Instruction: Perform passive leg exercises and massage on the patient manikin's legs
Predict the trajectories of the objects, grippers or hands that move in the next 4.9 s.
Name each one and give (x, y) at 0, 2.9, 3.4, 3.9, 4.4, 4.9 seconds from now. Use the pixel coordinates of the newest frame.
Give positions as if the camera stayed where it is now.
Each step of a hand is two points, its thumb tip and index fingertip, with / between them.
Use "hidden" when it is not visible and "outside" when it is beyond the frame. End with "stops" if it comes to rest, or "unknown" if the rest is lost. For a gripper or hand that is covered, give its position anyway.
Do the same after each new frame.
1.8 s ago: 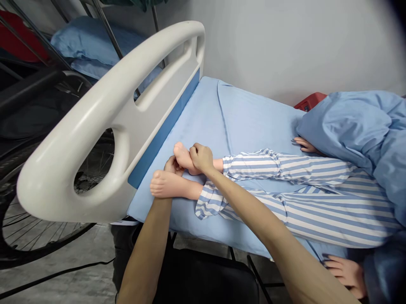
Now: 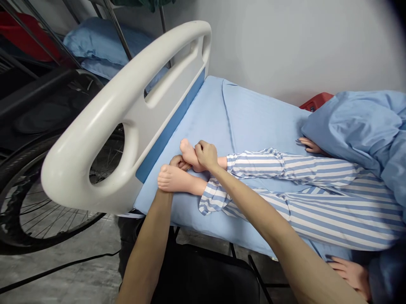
left hand: (163, 174)/(169, 171) (164, 172)/(171, 169) (161, 175)/(171, 172) (161, 169)/(158, 180) (203, 191)/(199, 201) (210, 185)/(206, 192)
right hand: (198, 145)/(196, 151) (197, 181)/(197, 180) (197, 181)/(197, 180) (197, 181)/(197, 179) (194, 184)/(195, 183) (203, 184)/(200, 183)

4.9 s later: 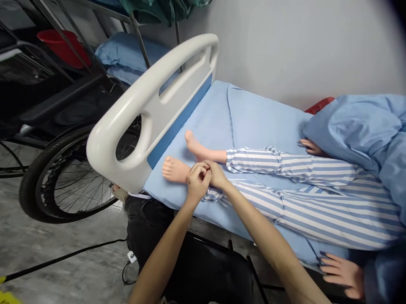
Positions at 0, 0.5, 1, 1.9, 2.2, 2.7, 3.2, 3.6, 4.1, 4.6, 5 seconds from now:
left hand: (208, 171)/(205, 177) (208, 167)/(204, 170) (225, 135)/(222, 141) (233, 136)/(229, 142) (236, 143)/(233, 147) (235, 144)/(234, 148) (247, 142)/(244, 145) (250, 145)/(247, 149) (249, 147)/(247, 150) (276, 145)/(273, 149) (275, 148)/(272, 150)
right hand: (203, 172)/(201, 171) (215, 139)/(214, 142) unknown

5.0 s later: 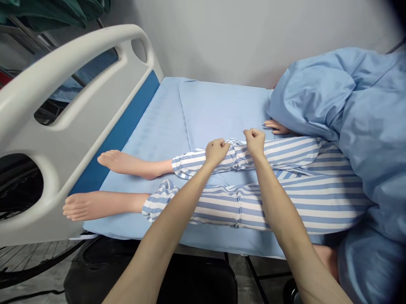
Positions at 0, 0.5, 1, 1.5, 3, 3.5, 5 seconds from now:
left hand: (227, 144)/(222, 149) (244, 148)/(239, 152) (226, 152)/(220, 155) (183, 158)/(177, 164) (180, 152)/(174, 157) (179, 154)/(172, 159) (189, 148)/(185, 154)
right hand: (248, 130)/(254, 138) (258, 124)/(262, 135) (261, 132)/(266, 139) (259, 134)/(263, 141) (184, 143)/(192, 148) (185, 149)/(190, 154) (211, 138)/(217, 146)

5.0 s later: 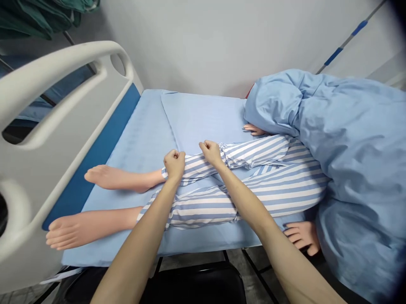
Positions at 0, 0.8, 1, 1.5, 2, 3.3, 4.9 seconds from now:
left hand: (180, 155)/(177, 161) (185, 158)/(182, 163) (186, 154)/(183, 159) (204, 146)/(201, 153) (204, 144)/(200, 150) (229, 143)/(224, 148) (162, 197)/(163, 197)
right hand: (200, 144)/(207, 151) (209, 145)/(215, 151) (208, 146)/(214, 152) (210, 142)/(217, 149) (229, 136)/(235, 143) (249, 138)/(253, 142) unknown

